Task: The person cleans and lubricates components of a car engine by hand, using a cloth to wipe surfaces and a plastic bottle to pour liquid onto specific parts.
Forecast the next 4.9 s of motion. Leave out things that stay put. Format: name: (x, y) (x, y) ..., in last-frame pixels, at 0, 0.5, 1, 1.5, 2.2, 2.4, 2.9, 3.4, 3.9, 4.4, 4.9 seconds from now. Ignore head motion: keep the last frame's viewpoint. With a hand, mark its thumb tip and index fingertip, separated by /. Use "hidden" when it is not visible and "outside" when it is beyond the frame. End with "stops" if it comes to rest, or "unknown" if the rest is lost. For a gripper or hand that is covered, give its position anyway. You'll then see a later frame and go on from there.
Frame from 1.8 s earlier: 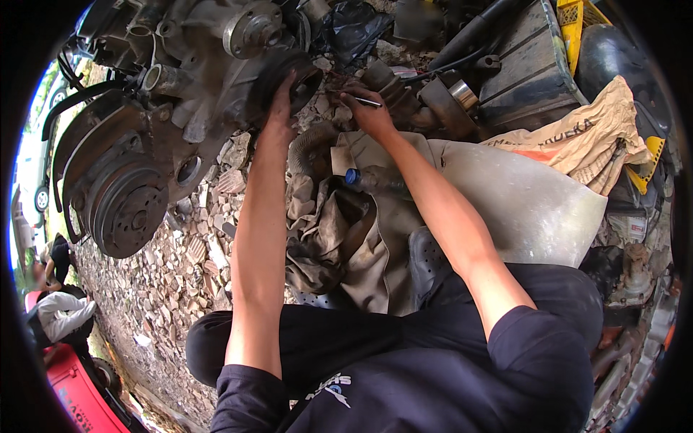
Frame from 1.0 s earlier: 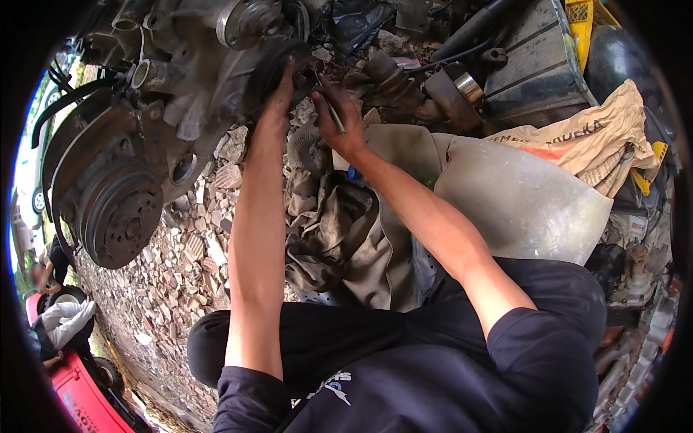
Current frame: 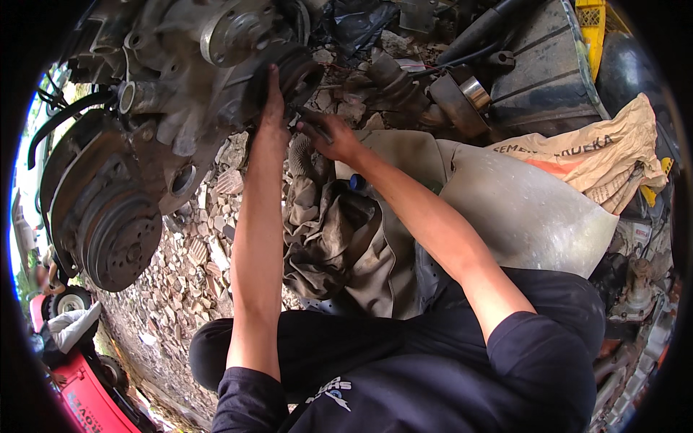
clear plastic bottle with blue cap: (375, 187) (375, 187) (375, 187) (392, 192) (341, 146) (342, 138) (343, 127) (334, 140) (344, 142) (379, 182) (376, 187)
small thin cleaning brush: (300, 113) (307, 106) (327, 89) hidden hidden hidden hidden hidden hidden hidden hidden
white cigarette: (322, 134) (345, 146) (367, 157) (389, 170) (343, 128) (335, 112) (332, 99) (328, 110) (343, 124) (372, 168) (377, 76)
left hand: (270, 70)/(288, 77) (260, 83)/(280, 85) (257, 90)/(278, 93) (267, 82)/(279, 93) (277, 79)/(284, 86) (282, 77)/(289, 83) (278, 80)/(282, 89) (278, 79)/(293, 86) (272, 87)/(297, 81) (262, 99)/(296, 90) (260, 97)/(282, 103)
right hand: (307, 130)/(306, 106) (301, 122)/(299, 110) (331, 111)/(334, 108) (393, 198)/(390, 166) (339, 146)/(340, 112) (332, 134)/(330, 97) (334, 121)/(345, 92) (333, 125)/(344, 100) (346, 144)/(354, 109) (373, 187)/(381, 156) (360, 97)/(370, 100)

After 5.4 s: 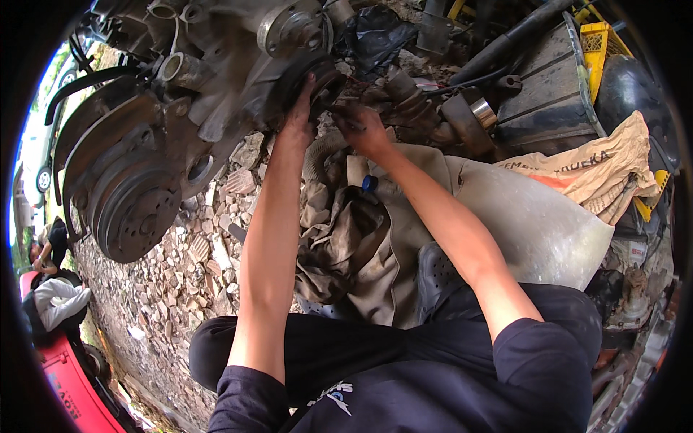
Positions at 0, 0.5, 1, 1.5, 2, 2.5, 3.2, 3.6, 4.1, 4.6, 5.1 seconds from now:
small thin cleaning brush: (332, 108) (333, 103) (326, 109) (325, 110) (325, 110) (324, 111) (318, 116) (325, 101) (334, 100) (330, 107) (320, 111)
white cigarette: (353, 123) (357, 124) hidden hidden hidden hidden (333, 130) (342, 121) (354, 110) (354, 115) (337, 124)
left hand: (306, 74)/(314, 88) (304, 80)/(304, 89) (304, 79)/(310, 88) (303, 80)/(309, 88) (303, 81)/(306, 88) (308, 78)/(306, 87) (294, 88)/(307, 93) stops
right hand: (335, 114)/(337, 107) (337, 116)/(339, 107) (331, 126)/(325, 112) (322, 119)/(321, 105) (327, 119)/(323, 107) (336, 128)/(330, 113) (330, 121)/(326, 109) (324, 116)/(323, 107) (334, 103)/(334, 97) (331, 110)/(332, 105) (325, 111)/(326, 110)

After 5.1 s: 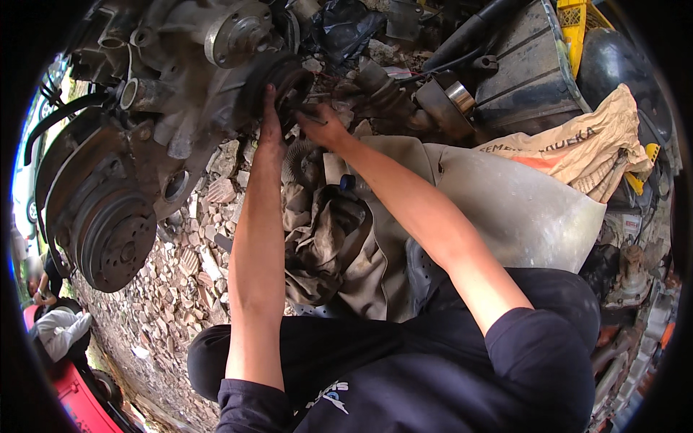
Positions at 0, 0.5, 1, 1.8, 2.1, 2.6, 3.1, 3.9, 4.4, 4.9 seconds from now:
small thin cleaning brush: (298, 108) (297, 110) (320, 97) (304, 111) (297, 118) (293, 117) (301, 107) (301, 110) (314, 112) (319, 119)
white cigarette: (315, 120) (331, 115) (347, 111) (324, 130) (319, 146) (312, 137) hidden hidden (321, 131) hidden
left hand: (269, 84)/(290, 94) (274, 82)/(278, 92) (283, 79)/(273, 92) (280, 70)/(275, 95) (283, 67)/(278, 87) (286, 76)/(273, 106) (269, 90)/(275, 95) (259, 98)/(271, 99) (282, 76)/(267, 100) (275, 83)/(272, 95)
right hand: (302, 109)/(303, 107) (300, 112)/(301, 108) (332, 103)/(334, 98) (310, 124)/(305, 110) (309, 137)/(305, 120) (303, 126)/(301, 112) (306, 126)/(301, 107) (299, 126)/(295, 114) (305, 125)/(305, 117) (315, 125)/(311, 120)

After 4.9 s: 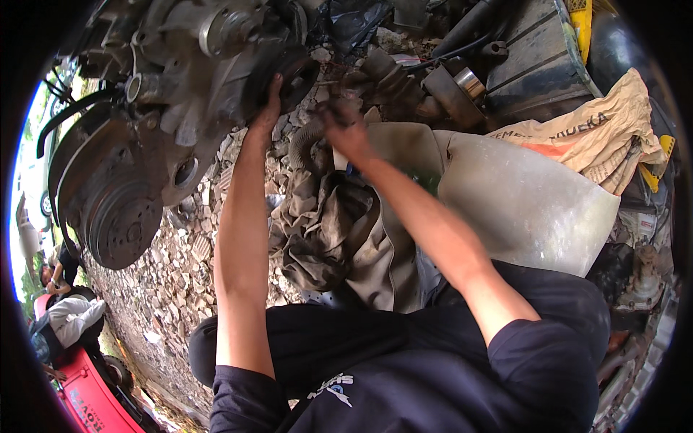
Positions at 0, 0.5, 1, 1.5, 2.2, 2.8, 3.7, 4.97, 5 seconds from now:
small thin cleaning brush: (325, 106) (371, 116) (358, 123) (331, 88) (307, 113) (317, 101) (312, 91) (300, 102) (300, 99)
white cigarette: hidden hidden hidden (359, 91) (335, 126) (343, 114) (329, 108) (316, 108) (316, 108)
left hand: (280, 73)/(280, 84) (276, 82)/(288, 89) (266, 100)/(282, 99) (255, 115)/(264, 119) (273, 77)/(272, 92) (272, 78)/(280, 83) (261, 83)/(285, 85) (260, 86)/(291, 88) (261, 86)/(291, 87)
right hand: (322, 113)/(318, 108) (380, 125)/(372, 119) (362, 131)/(360, 124) (338, 95)/(344, 91) (316, 116)/(311, 109) (319, 111)/(313, 102) (311, 106)/(306, 96) (302, 109)/(301, 101) (306, 104)/(304, 96)

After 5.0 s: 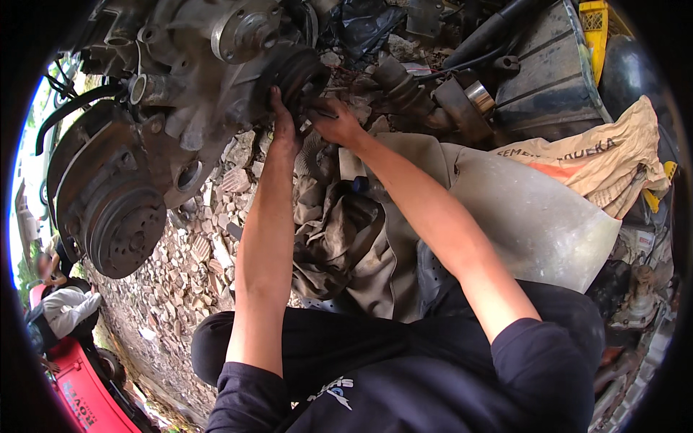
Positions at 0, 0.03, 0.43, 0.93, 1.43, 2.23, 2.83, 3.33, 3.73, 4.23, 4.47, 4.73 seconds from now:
small thin cleaning brush: (310, 106) (310, 103) (310, 109) (320, 97) (335, 91) (329, 98) (340, 90) (331, 103) (320, 107) (328, 95) (332, 87) (339, 78)
white cigarette: (326, 114) (326, 114) (329, 118) (347, 105) (366, 91) (347, 107) (362, 94) (368, 104) (341, 124) (354, 102) (358, 91) (367, 86)
left hand: (271, 88)/(301, 91) (271, 88)/(301, 91) (274, 87)/(304, 89) (280, 83)/(308, 83) (275, 86)/(297, 87) (277, 88)/(299, 91) (283, 85)/(290, 102) (286, 71)/(290, 82) (289, 73)/(293, 77) (290, 72)/(296, 77) (287, 74)/(289, 79) (301, 67)/(303, 75)
right hand: (311, 114)/(311, 105) (316, 109)/(314, 101) (324, 109)/(319, 100) (329, 105)/(324, 96) (341, 107)/(334, 99) (333, 109)/(329, 101) (347, 89)/(358, 92) (339, 107)/(337, 99) (326, 113)/(323, 102) (331, 99)/(329, 93) (326, 95)/(329, 90) (344, 94)/(341, 91)

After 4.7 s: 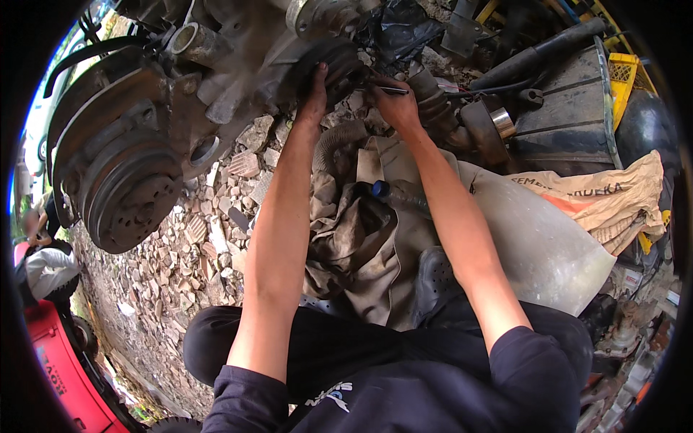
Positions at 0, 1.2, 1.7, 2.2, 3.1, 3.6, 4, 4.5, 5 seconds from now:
small thin cleaning brush: (367, 78) (363, 80) (371, 91) (382, 96) (348, 104) hidden hidden hidden hidden
white cigarette: (394, 91) (384, 97) (398, 98) (423, 118) (360, 122) hidden hidden hidden hidden
crumpled brown cloth: (348, 237) (348, 237) (348, 237) (348, 237) (348, 237) (348, 237) (333, 246) (312, 244) (315, 212)
left hand: (335, 60)/(331, 69) (320, 62)/(319, 66) (327, 62)/(315, 83) (325, 74)/(313, 84) (331, 70)/(313, 81) (343, 156)/(322, 157) (329, 173)/(315, 172) (322, 127)/(301, 137) (259, 105)/(267, 104)
right hand: (370, 95)/(367, 92) (353, 95)/(354, 82) (370, 96)/(369, 93) (395, 102)/(392, 100) (353, 106)/(351, 95) (398, 148)/(412, 144) (409, 166)/(414, 161) (396, 165)/(404, 152) (379, 213)/(390, 191)

